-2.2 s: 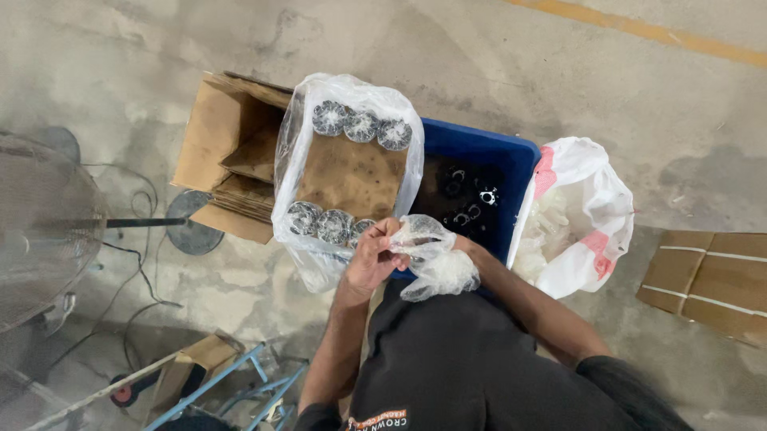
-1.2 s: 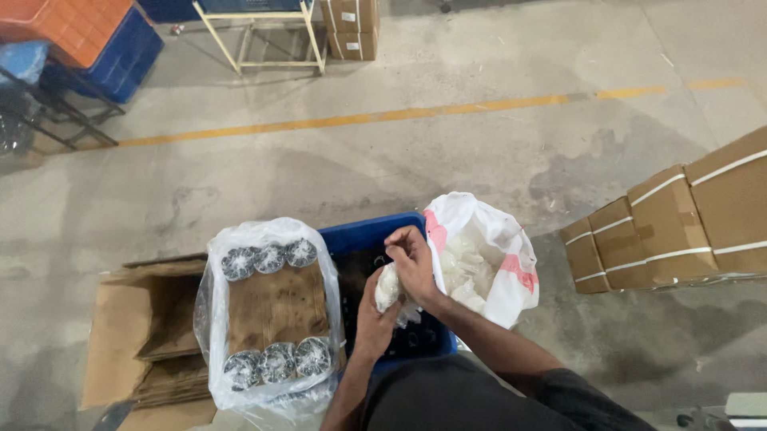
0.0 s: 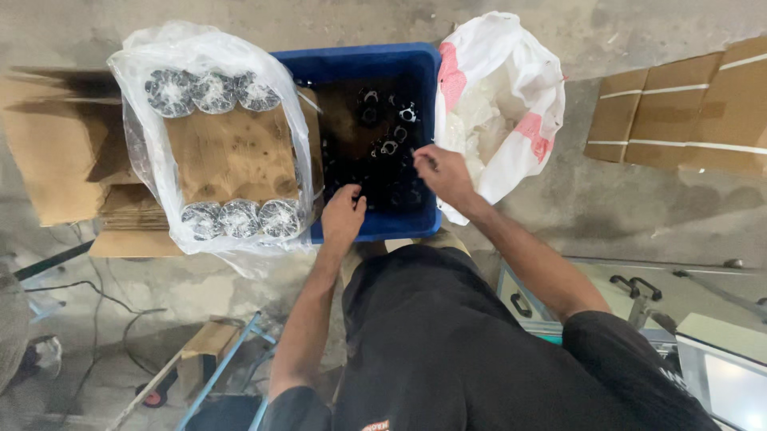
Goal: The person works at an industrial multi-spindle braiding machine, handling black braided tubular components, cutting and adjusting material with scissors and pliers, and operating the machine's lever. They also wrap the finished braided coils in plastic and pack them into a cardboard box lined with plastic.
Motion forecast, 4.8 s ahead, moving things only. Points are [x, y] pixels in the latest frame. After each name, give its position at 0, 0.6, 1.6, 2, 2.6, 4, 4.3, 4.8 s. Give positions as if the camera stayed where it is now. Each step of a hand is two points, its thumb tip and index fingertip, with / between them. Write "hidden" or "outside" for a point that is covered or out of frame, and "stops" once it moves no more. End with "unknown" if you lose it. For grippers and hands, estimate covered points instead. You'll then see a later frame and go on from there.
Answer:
black stator core: hidden hidden hidden hidden [391, 190] outside outside hidden
black stator core: hidden hidden hidden hidden hidden [521, 385] [545, 425] [554, 426]
left hand: [365, 198]/[358, 189] [371, 187]/[374, 183] [388, 157]/[387, 152] [377, 111]/[379, 95] [386, 131]/[383, 118] [526, 388]/[533, 378] [552, 430]/[574, 427] outside
right hand: [419, 159]/[416, 157] [402, 191]/[405, 189] [396, 119]/[403, 113] [398, 127]/[399, 120] [396, 192]/[390, 173] outside outside outside

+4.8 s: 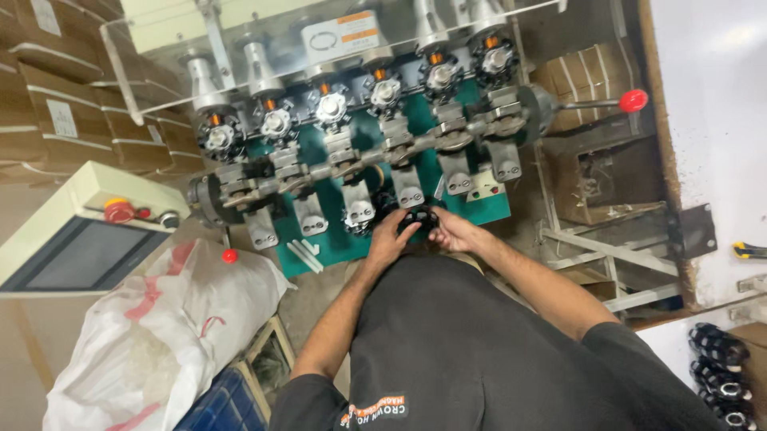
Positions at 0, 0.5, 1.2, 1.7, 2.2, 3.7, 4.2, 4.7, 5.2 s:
black stator core: [418, 221] [497, 177] stops
black stator core: hidden hidden [442, 211] [416, 211] [451, 197] [455, 189] stops
left hand: [421, 222]/[413, 205] [467, 159]/[489, 155] [425, 211]/[423, 180] [399, 221]/[404, 189] [417, 173]/[438, 169] [390, 202]/[380, 194] [386, 173]/[418, 172] [373, 216]/[348, 199] [332, 208]/[345, 194]
right hand: [425, 206]/[418, 221] [491, 193]/[487, 193] [482, 213]/[474, 210] [427, 216]/[424, 212] [448, 198]/[441, 200] [415, 216]/[416, 214] [408, 212]/[402, 213] [408, 227]/[403, 229] [369, 222]/[368, 225]

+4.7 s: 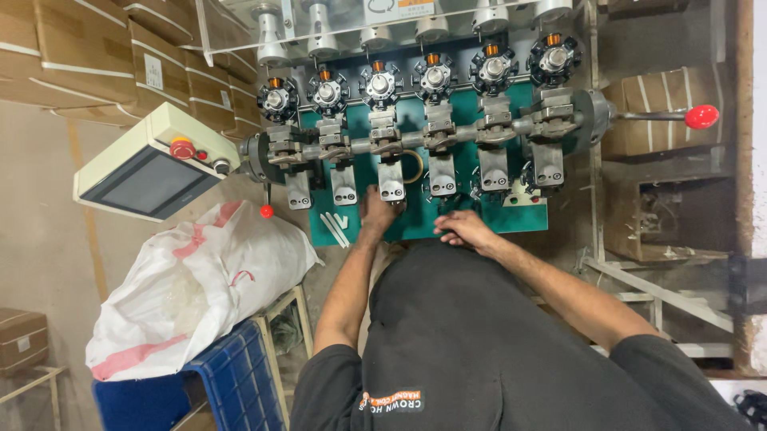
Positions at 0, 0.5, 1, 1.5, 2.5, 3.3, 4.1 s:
black stator core: hidden hidden hidden hidden [367, 213] [349, 202] [349, 202]
black stator core: hidden hidden hidden hidden hidden [378, 208] [300, 209]
left hand: [407, 204]/[386, 183] [368, 187]/[383, 177] [384, 175]/[416, 181] [385, 181]/[396, 179] [339, 190]/[364, 203] [399, 210]/[387, 193] [296, 192]/[330, 185]
right hand: [439, 221]/[434, 223] [402, 209]/[400, 211] [400, 214]/[396, 214] [413, 238]/[410, 232] [372, 220]/[374, 219] [420, 245]/[415, 245] [327, 217]/[325, 217]

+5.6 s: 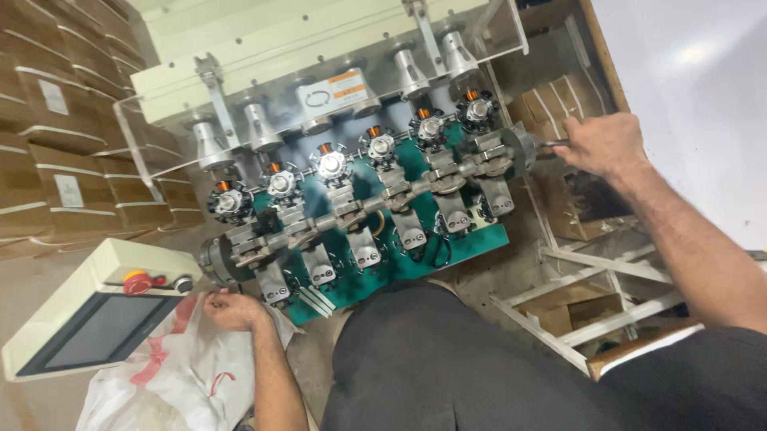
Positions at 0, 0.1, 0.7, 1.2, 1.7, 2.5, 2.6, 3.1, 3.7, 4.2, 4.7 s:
masking tape roll: [374, 224] [374, 224] [374, 224] [374, 224] [374, 224] [374, 224] [374, 224] [374, 224] [386, 226] [301, 317] [374, 315]
long lever with red knob: [593, 144] [597, 146] [578, 81] [604, 122] stops
short lever with red knob: [218, 302] [225, 303] [234, 298] [241, 306] [238, 309] [243, 314] stops
left hand: [212, 293]/[215, 289] [217, 297]/[224, 294] [216, 294]/[217, 285] [226, 289]/[221, 276] [203, 312]/[220, 291] [354, 320]/[338, 303] [354, 318]/[343, 312] [349, 302]/[336, 307] [330, 302]/[330, 297] [272, 293]/[307, 296] [365, 307]/[367, 308]
right hand: [556, 152]/[580, 135] [555, 157]/[580, 143] [508, 163]/[514, 154] [509, 161]/[515, 145] [502, 145]/[503, 142] [466, 226]/[477, 214] [467, 223]/[474, 216] [467, 223]/[478, 215] [349, 240]/[353, 228] [308, 331]/[302, 319] [375, 321]/[381, 308]

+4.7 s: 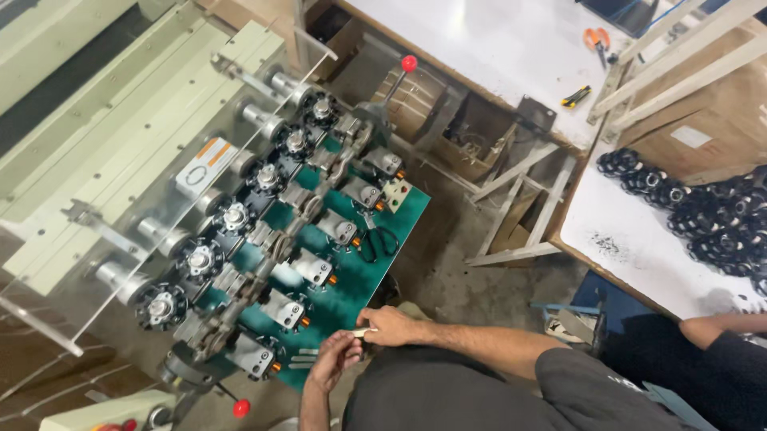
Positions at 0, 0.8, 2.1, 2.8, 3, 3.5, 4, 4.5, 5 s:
masking tape roll: [363, 333] [380, 330] [380, 331] [362, 344] [382, 341] [356, 340] [358, 352] [357, 338] [367, 355]
left hand: [350, 333]/[353, 333] [331, 305]/[324, 309] [329, 305]/[319, 308] [314, 306]/[313, 306] [304, 320]/[297, 319] [358, 324]/[360, 326] [293, 311]/[291, 301] [359, 325]/[357, 331] [311, 315]/[287, 323]
right hand: [365, 335]/[363, 323] [350, 307]/[353, 317] [356, 313]/[355, 314] [344, 327]/[344, 329] [363, 322]/[360, 326] [351, 333]/[340, 329] [341, 331]/[339, 334] [350, 334]/[343, 330] [345, 334]/[340, 338]

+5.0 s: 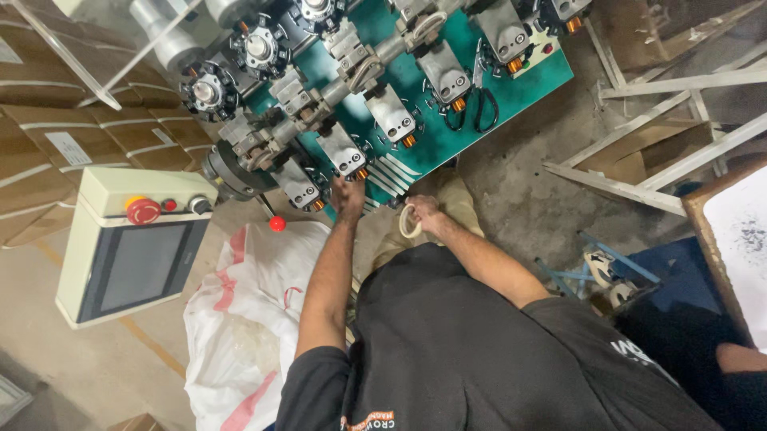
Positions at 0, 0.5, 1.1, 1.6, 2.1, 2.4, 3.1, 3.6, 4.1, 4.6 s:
masking tape roll: [411, 220] [412, 220] [400, 215] [398, 210] [407, 221] [394, 218] [421, 223] [429, 149] [405, 125] [405, 125]
black-handled scissors: [475, 103] [475, 103] [475, 103] [475, 103] [475, 103] [475, 103] [475, 103] [475, 103] [468, 96] [486, 141]
left hand: [370, 155]/[343, 151] [381, 183]/[368, 183] [403, 197]/[397, 200] [395, 195]/[387, 196] [365, 171]/[336, 162] [401, 208]/[397, 211] [348, 174]/[340, 180] [319, 250]/[326, 259] [338, 213]/[351, 214] [432, 173]/[435, 178]
right hand: [397, 190]/[390, 190] [390, 201]/[390, 197] [397, 203]/[384, 197] [384, 202]/[387, 190] [389, 191]/[387, 192] [394, 211]/[380, 202] [402, 198]/[399, 199] [421, 165]/[420, 139] [445, 115]/[464, 109] [470, 137]/[480, 146]

